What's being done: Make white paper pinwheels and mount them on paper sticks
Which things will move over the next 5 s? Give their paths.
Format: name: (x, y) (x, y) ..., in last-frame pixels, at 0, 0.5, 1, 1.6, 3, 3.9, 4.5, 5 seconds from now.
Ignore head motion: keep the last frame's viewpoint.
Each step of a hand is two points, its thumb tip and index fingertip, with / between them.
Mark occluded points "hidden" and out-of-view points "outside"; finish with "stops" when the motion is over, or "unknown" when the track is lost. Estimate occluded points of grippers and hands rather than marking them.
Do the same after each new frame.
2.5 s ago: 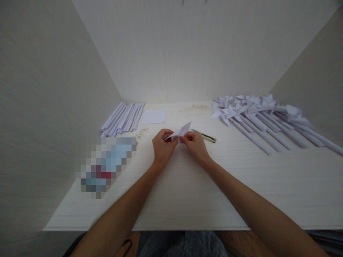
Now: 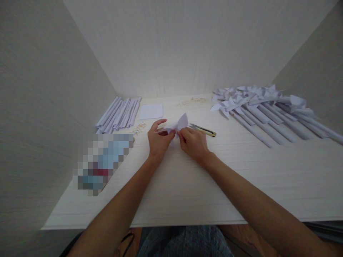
right hand: (180, 134)/(180, 140) (177, 131)/(181, 138) (178, 130)/(181, 139) (176, 131)/(179, 139) (178, 130)/(179, 138) (176, 129)/(179, 138) (178, 127)/(181, 136) (179, 127)/(182, 136)

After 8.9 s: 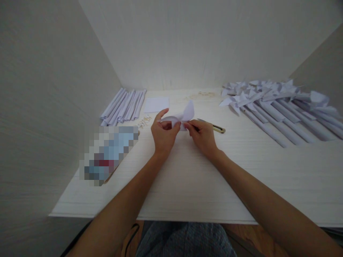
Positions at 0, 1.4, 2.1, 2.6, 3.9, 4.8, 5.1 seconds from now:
white paper pinwheel: (183, 119) (184, 120) (185, 121) (185, 121) (188, 120) stops
left hand: (181, 123)/(169, 109) (181, 124)/(173, 109) (182, 126)/(174, 112) (182, 126)/(173, 110) (186, 124)/(188, 120) stops

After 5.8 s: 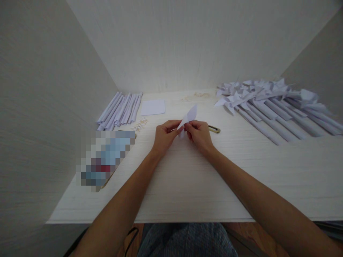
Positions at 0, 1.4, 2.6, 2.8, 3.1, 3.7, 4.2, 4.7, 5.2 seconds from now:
left hand: (184, 128)/(185, 122) (180, 126)/(181, 122) (181, 127)/(182, 122) (181, 127)/(182, 121) (182, 126)/(183, 121) (183, 126)/(181, 120) (183, 127)/(182, 120) (177, 123)/(181, 120) (177, 122)/(175, 123)

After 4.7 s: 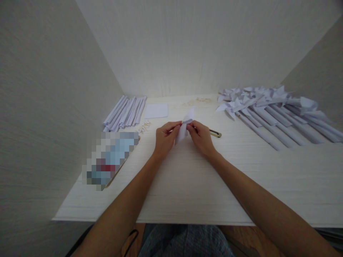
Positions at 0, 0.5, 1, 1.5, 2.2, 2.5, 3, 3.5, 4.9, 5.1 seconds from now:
white paper pinwheel: (185, 124) (185, 128) (184, 129) (184, 129) (180, 128) (181, 127) (185, 132) (185, 131) (182, 130) (183, 130)
left hand: (181, 127)/(184, 124) (181, 126)/(179, 127) (181, 127)/(180, 128) (182, 129)/(180, 130) (180, 126)/(178, 127) (180, 126)/(179, 127) (183, 130)/(182, 130) (182, 130)/(181, 130) (184, 133)/(181, 128) (183, 133)/(180, 128)
right hand: (188, 126)/(189, 133) (182, 127)/(185, 135) (187, 131)/(185, 136) (187, 132)/(185, 137) (184, 130)/(183, 132) (183, 129)/(187, 131) (186, 129)/(187, 132) (184, 129)/(186, 131) (185, 133)/(186, 131) (184, 135)/(185, 131)

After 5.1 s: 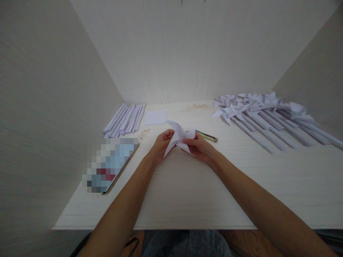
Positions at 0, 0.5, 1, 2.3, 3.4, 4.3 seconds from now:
white paper pinwheel: (180, 136) (182, 134) (187, 130) stops
left hand: (180, 139)/(178, 134) (173, 129)/(178, 132) (181, 145)/(182, 128) (180, 137)/(178, 125) (182, 140)/(180, 126) (173, 135)/(171, 132)
right hand: (181, 141)/(182, 137) (183, 138)/(183, 134) (186, 133)/(187, 131) (185, 133)/(185, 129) (185, 132)/(186, 129) (187, 130)/(191, 128)

